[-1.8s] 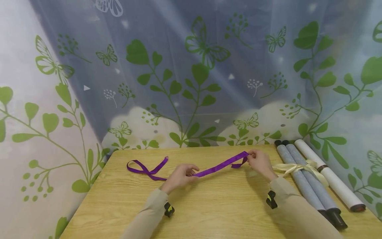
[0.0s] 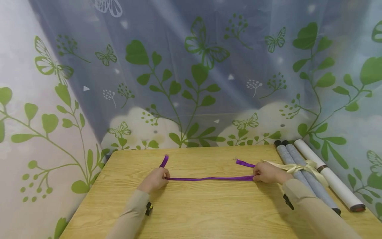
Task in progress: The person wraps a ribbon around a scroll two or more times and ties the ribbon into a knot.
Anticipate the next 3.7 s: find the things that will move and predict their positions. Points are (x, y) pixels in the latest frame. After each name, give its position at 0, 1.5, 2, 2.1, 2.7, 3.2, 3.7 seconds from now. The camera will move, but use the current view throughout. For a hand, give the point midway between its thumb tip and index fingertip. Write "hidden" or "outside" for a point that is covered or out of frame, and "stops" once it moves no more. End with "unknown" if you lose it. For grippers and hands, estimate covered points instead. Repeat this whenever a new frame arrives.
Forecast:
left hand: (170, 177) (155, 179) (152, 181) (152, 180) (152, 180) (158, 173) (167, 169)
right hand: (251, 176) (255, 175) (264, 176) (264, 175) (264, 173) (265, 164) (283, 156)

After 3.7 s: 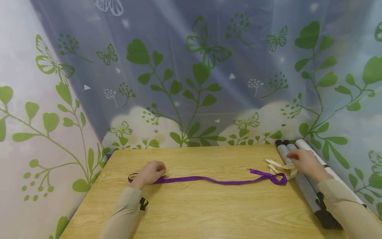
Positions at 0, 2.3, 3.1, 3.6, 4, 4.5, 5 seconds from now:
white scroll with brown band: (328, 171) hidden (305, 163) (279, 163) (258, 164) (235, 168) (220, 170)
left hand: (168, 168) (173, 172) (176, 171) (179, 172) (184, 174) (197, 173) (204, 170)

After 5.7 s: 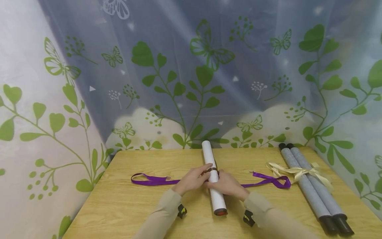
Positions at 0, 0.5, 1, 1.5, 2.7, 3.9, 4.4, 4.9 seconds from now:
purple ribbon: (173, 182) (173, 182) (173, 182) (201, 180) (203, 177) (204, 173) stops
left hand: (210, 166) (211, 170) (210, 169) (201, 176) (201, 169) stops
right hand: (210, 177) (209, 180) (209, 177) (218, 177) (219, 171) (219, 167) stops

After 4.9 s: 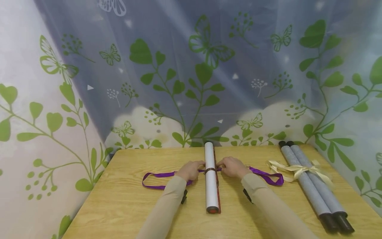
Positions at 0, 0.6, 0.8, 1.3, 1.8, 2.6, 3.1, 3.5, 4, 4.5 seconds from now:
purple ribbon: (203, 171) (203, 171) (203, 171) (202, 172) (202, 167) (205, 160) (206, 157) (207, 159) (210, 158) (212, 156)
left hand: (199, 168) (200, 167) (200, 169) (199, 169) (194, 161) (205, 151) (205, 146) stops
right hand: (219, 165) (219, 165) (219, 165) (226, 170) (227, 156) (214, 144) (205, 150) (207, 147) (209, 146) (212, 143)

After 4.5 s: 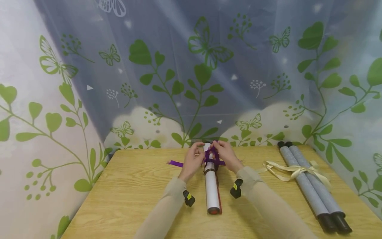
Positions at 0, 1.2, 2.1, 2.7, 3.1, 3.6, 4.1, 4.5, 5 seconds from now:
purple ribbon: (211, 156) (211, 155) (210, 157) (209, 156) (211, 160) (210, 164) stops
left hand: (205, 147) (209, 157) (199, 145) (189, 142) (182, 153) (170, 159) (168, 162) (173, 160) (192, 161)
right hand: (211, 143) (209, 144) (216, 141) (232, 135) (242, 135) (252, 139) (253, 146) (249, 148) (224, 162)

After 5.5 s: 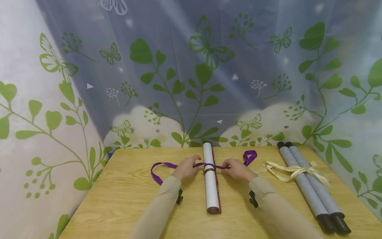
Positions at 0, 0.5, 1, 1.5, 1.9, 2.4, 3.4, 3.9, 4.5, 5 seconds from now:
left hand: (199, 161) (198, 160) (204, 151) (208, 150) (206, 151) (207, 152) (206, 153) (206, 152) (206, 151) (204, 148)
right hand: (221, 168) (230, 151) (240, 146) unknown

